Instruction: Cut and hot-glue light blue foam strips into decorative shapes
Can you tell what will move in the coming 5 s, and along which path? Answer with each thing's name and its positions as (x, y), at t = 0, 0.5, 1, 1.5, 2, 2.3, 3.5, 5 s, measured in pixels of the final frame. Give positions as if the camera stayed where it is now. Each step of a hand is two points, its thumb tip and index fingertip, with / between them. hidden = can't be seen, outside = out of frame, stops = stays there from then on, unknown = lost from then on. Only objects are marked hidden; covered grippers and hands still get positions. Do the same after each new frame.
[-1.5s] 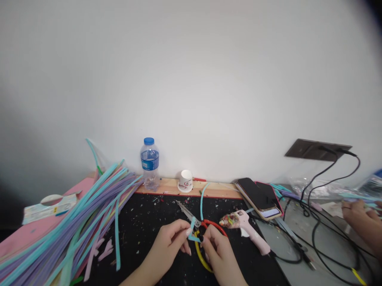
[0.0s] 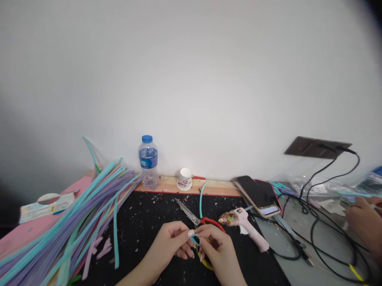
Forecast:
short folded light blue strip: (195, 239) (196, 234) (194, 237) (195, 238) (198, 253) (198, 240) (191, 216) (189, 214)
pink hot glue gun: (241, 221) (241, 221) (241, 221) (241, 221) (241, 221) (241, 221) (238, 220) (219, 225)
left hand: (196, 229)/(193, 239) (196, 233)/(194, 237) (195, 232)/(193, 242) (194, 238)/(194, 245) (198, 255)/(195, 263) (195, 239)/(197, 245) (185, 221)/(189, 229) (181, 222)/(186, 227)
right hand: (196, 236)/(197, 244) (200, 230)/(198, 234) (196, 234)/(198, 242) (199, 234)/(201, 242) (200, 238)/(203, 245) (205, 230)/(206, 238) (242, 227)/(247, 225) (213, 236)/(210, 223)

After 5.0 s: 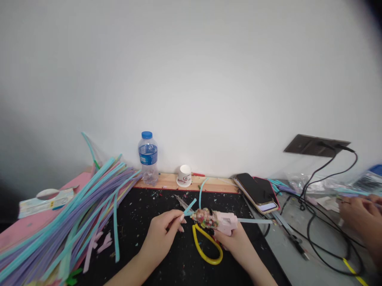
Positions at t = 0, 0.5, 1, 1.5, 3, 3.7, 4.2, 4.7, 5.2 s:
right hand: (213, 231)/(210, 219) (214, 233)/(208, 227) (215, 234)/(214, 239) (215, 234)/(211, 233) (214, 235)/(211, 219) stops

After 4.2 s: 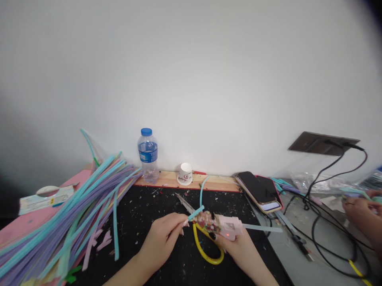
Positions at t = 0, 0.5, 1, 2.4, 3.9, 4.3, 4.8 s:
short folded light blue strip: (195, 214) (194, 213) (193, 213) (184, 220) (184, 217) (184, 216) (182, 215)
pink hot glue gun: (222, 226) (222, 225) (222, 224) (223, 223) (215, 229) stops
left hand: (183, 221)/(190, 224) (183, 222)/(190, 224) (182, 221)/(188, 223) (180, 217)/(184, 216) (183, 225)/(187, 230) (184, 223)/(184, 232) (185, 223)/(182, 230)
right hand: (213, 234)/(208, 219) (215, 234)/(208, 219) (216, 232)/(209, 220) (217, 230)/(211, 222) (212, 237)/(211, 239) (212, 237)/(210, 239) (210, 236)/(214, 243)

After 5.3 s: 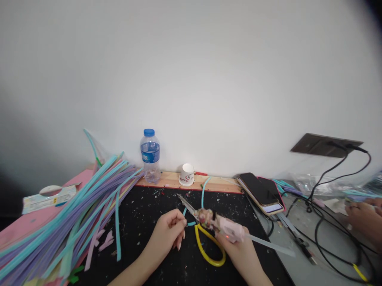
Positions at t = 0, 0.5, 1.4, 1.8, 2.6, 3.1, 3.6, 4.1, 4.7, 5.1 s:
short folded light blue strip: (186, 218) (188, 219) (187, 217) (186, 214) (185, 217) (185, 217) (187, 221) (186, 211) (191, 210) (195, 213)
pink hot glue gun: (223, 226) (219, 229) (214, 232) (216, 234) (231, 222) (230, 221) (231, 220) (230, 219) (227, 223) (225, 227)
left hand: (187, 220)/(185, 227) (189, 226)/(193, 216) (190, 218)/(189, 226) (187, 221)/(183, 223) (194, 227)/(194, 232) (172, 198)/(174, 192) (180, 221)/(181, 224) (181, 211)/(182, 216) (183, 214)/(187, 216) (186, 218)/(191, 224)
right hand: (216, 233)/(214, 235) (214, 233)/(217, 239) (213, 234)/(214, 242) (211, 236)/(213, 243) (223, 225)/(219, 225) (223, 225)/(220, 226) (223, 224)/(220, 222) (221, 230)/(219, 220) (221, 231)/(212, 219) (219, 233)/(210, 226)

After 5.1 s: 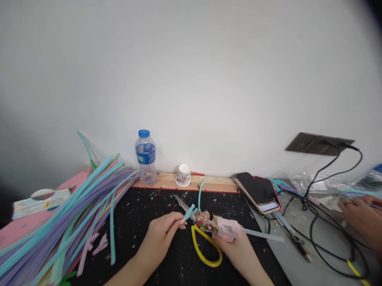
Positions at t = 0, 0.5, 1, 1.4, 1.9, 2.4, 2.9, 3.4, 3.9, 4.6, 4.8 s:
right hand: (215, 233)/(206, 226) (211, 232)/(206, 234) (211, 232)/(210, 240) (213, 232)/(210, 235) (215, 235)/(211, 235) (217, 232)/(213, 230) (216, 231)/(212, 227) (217, 230)/(211, 224) (214, 233)/(217, 236) (215, 231)/(206, 219) (212, 231)/(205, 222)

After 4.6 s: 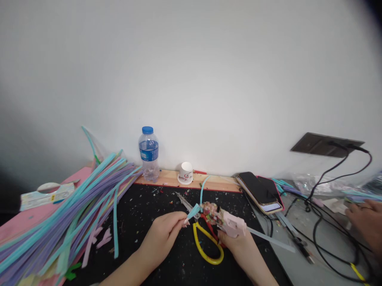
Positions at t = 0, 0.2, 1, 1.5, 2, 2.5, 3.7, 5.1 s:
pink hot glue gun: (226, 221) (226, 221) (223, 226) (224, 227) (224, 226) (222, 226) (223, 230) (220, 225)
right hand: (217, 229)/(208, 217) (214, 229)/(207, 220) (215, 231)/(208, 225) (213, 229)/(207, 227) (212, 230)/(207, 230) (218, 235)/(208, 229) (216, 237)/(224, 245) (217, 239)/(210, 224)

